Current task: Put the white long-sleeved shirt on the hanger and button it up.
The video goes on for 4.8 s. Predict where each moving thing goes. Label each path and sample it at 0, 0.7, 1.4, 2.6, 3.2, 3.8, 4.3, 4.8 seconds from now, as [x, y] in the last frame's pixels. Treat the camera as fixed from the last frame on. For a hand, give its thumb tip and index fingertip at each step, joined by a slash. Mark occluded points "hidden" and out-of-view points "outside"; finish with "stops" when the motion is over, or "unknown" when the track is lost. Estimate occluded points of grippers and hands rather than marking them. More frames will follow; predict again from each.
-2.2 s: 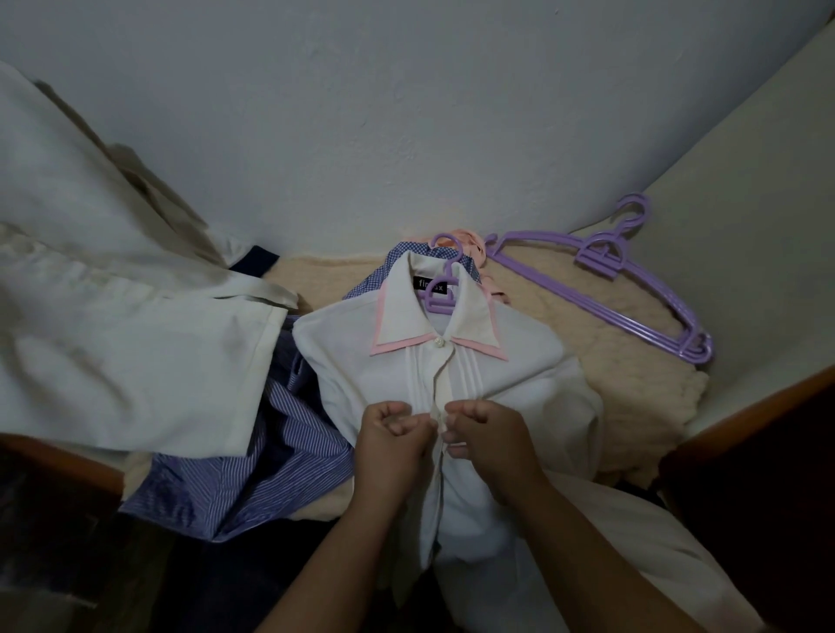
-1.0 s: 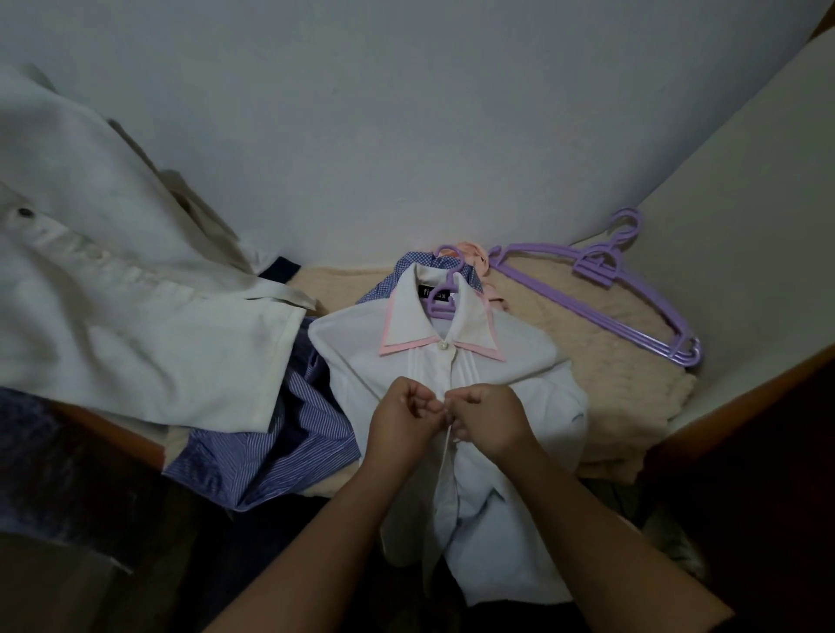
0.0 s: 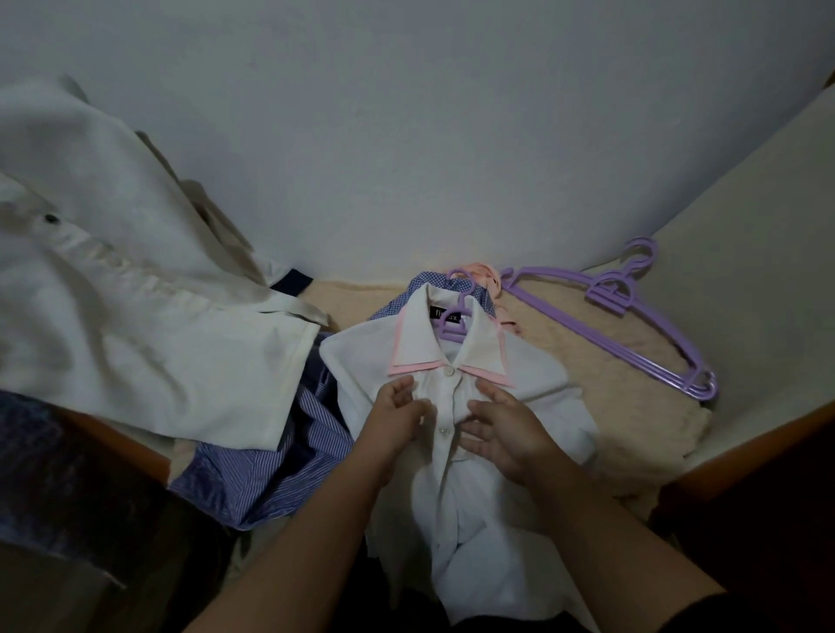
white long-sleeved shirt with pink-trimmed collar: [447, 463] [440, 364] [456, 388] [453, 398] stops
left hand: [427, 399]/[417, 380] [404, 284]/[411, 271] [465, 389]/[449, 362] [432, 381]/[437, 368] [439, 396]/[438, 375] [439, 396]/[433, 378] [444, 400]/[431, 372] [445, 402]/[432, 379]
right hand: [464, 404]/[467, 380] [463, 286]/[466, 274] [499, 378]/[522, 341] [486, 387]/[479, 377] [455, 392]/[456, 388] [454, 394]/[450, 391] [456, 394]/[452, 391] [460, 393]/[445, 390]

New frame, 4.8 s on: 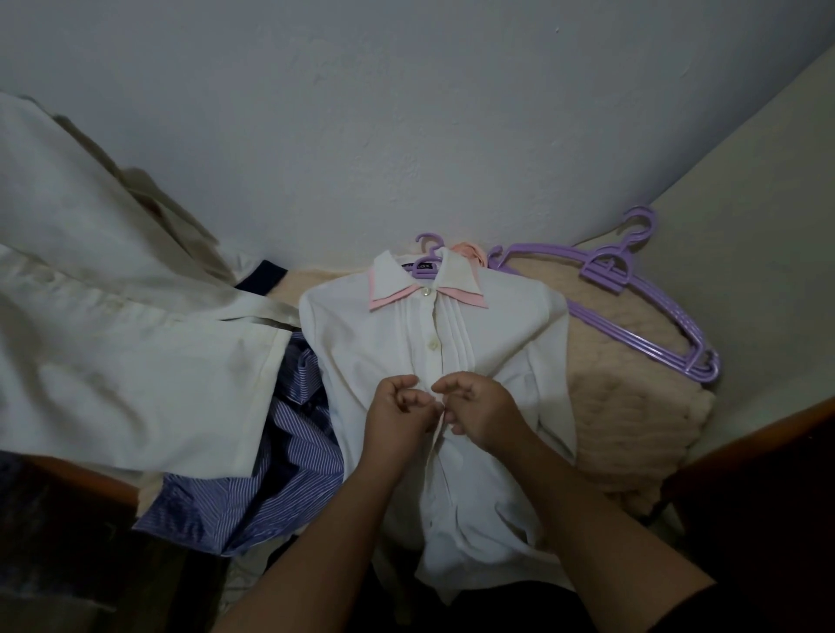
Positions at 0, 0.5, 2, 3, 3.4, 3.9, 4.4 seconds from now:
white long-sleeved shirt with pink-trimmed collar: [440, 405] [438, 403] [435, 393] [443, 412] [448, 420] [449, 425] [450, 427]
left hand: [434, 405]/[418, 381] [438, 406]/[421, 379] [399, 358]/[412, 340] [421, 460]/[427, 434] [435, 455]/[445, 436] [441, 456]/[450, 434] [442, 451]/[444, 441]
right hand: [449, 395]/[433, 392] [448, 395]/[437, 388] [452, 341]/[444, 326] [458, 430]/[448, 414] [465, 440]/[457, 432] [457, 449]/[450, 441] [463, 446]/[459, 445]

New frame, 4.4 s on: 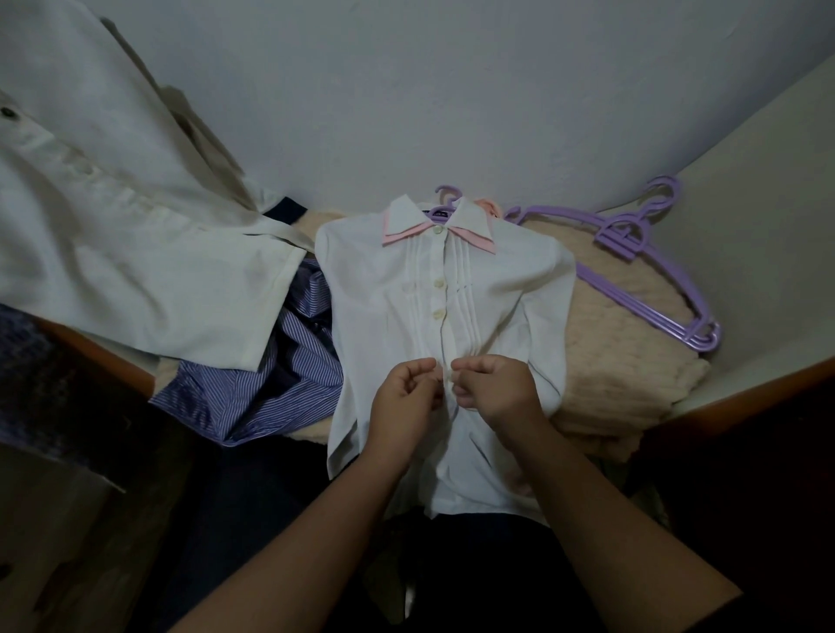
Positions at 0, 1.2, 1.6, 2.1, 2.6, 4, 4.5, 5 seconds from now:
white long-sleeved shirt with pink-trimmed collar: [445, 352] [442, 351] [444, 351] [442, 344] [446, 344] [441, 343] [441, 303] [442, 289]
left hand: [435, 373]/[437, 363] [449, 396]/[440, 367] [454, 395]/[446, 362] [455, 384]/[447, 350] [461, 379]/[457, 340] [419, 325]/[423, 317] [397, 223]/[407, 233] [423, 241]/[419, 214]
right hand: [455, 373]/[451, 368] [450, 376]/[443, 370] [456, 373]/[449, 364] [450, 368]/[450, 354] [458, 360]/[456, 350] [469, 339]/[458, 329] [504, 240]/[485, 230] [477, 233]/[490, 209]

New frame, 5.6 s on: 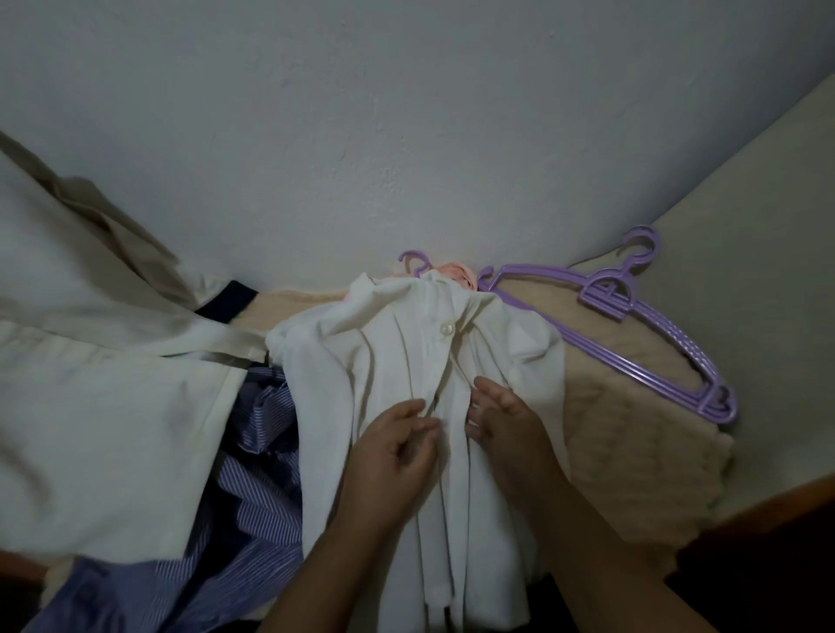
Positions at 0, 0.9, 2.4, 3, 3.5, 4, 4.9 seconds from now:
white long-sleeved shirt with pink-trimmed collar: [428, 411] [425, 422] [427, 428] [426, 430] [425, 432] [425, 435] [425, 458]
left hand: [436, 432]/[444, 417] [428, 408]/[430, 381] [426, 415]/[423, 396] [435, 422]/[425, 400] [437, 436]/[423, 402] [423, 424]/[422, 407] [426, 519]/[423, 489]
right hand: [475, 404]/[471, 378] [433, 395]/[445, 374] [452, 416]/[442, 422] [435, 416]/[429, 398] [440, 417]/[432, 407] [439, 419]/[433, 415] [441, 517]/[436, 511]

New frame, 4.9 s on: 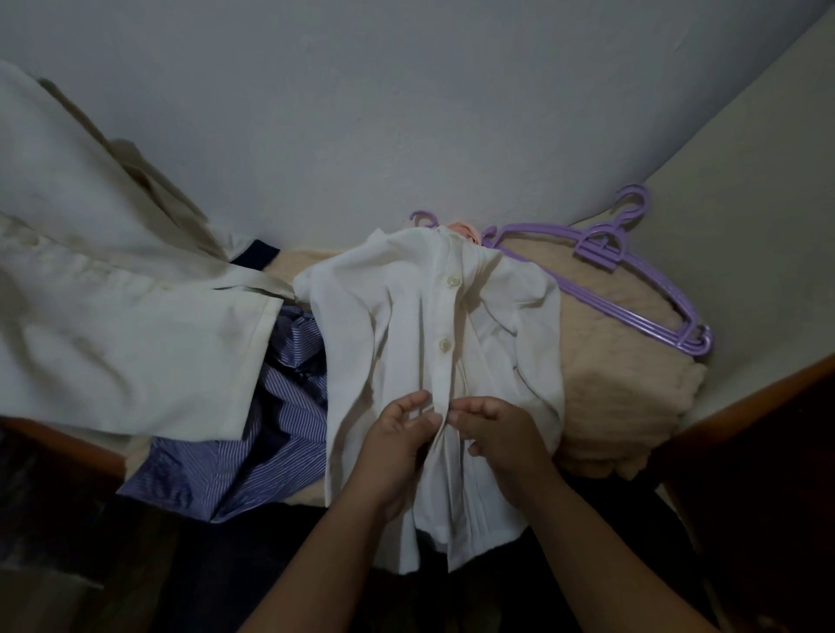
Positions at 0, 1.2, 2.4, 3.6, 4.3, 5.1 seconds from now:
white long-sleeved shirt with pink-trimmed collar: [437, 368] [437, 386] [439, 392] [440, 371] [433, 321] [438, 316]
left hand: [438, 415]/[435, 395] [464, 444]/[460, 405] [475, 456]/[467, 406] [436, 382]/[446, 367] [414, 214]/[412, 208] [433, 224]/[424, 185]
right hand: [450, 413]/[447, 406] [463, 426]/[476, 427] [465, 419]/[462, 424] [467, 380]/[466, 367] [445, 215]/[441, 207] [453, 175]/[448, 185]

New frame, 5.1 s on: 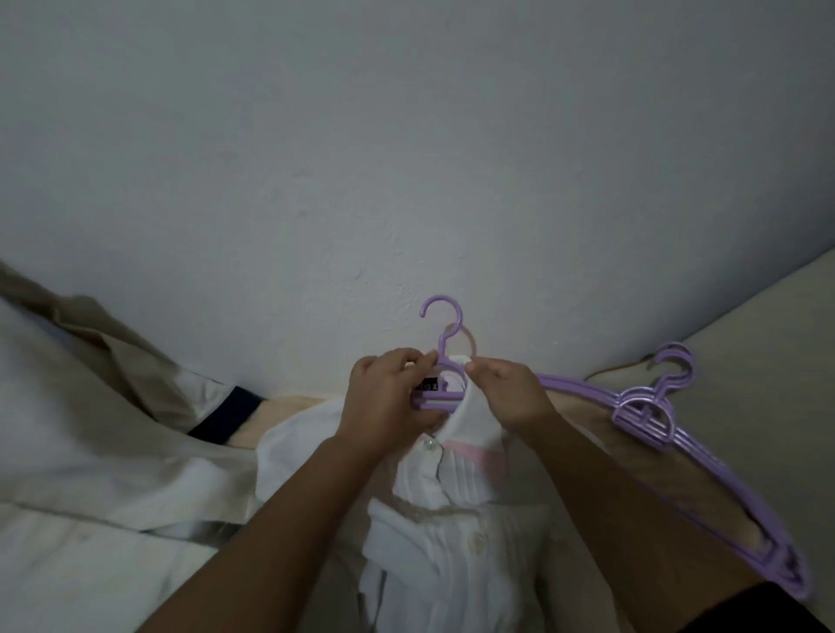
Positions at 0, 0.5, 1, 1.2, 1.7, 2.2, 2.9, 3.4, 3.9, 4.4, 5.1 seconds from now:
white long-sleeved shirt with pink-trimmed collar: [450, 555] [450, 598] outside hidden [57, 566] [102, 539] hidden hidden hidden hidden hidden
purple plastic hanger: [441, 389] [423, 126] hidden hidden hidden hidden hidden hidden hidden hidden hidden
left hand: [442, 415]/[431, 360] [434, 206]/[388, 47] unknown
right hand: [467, 358]/[459, 360] [656, 19]/[636, 20] unknown

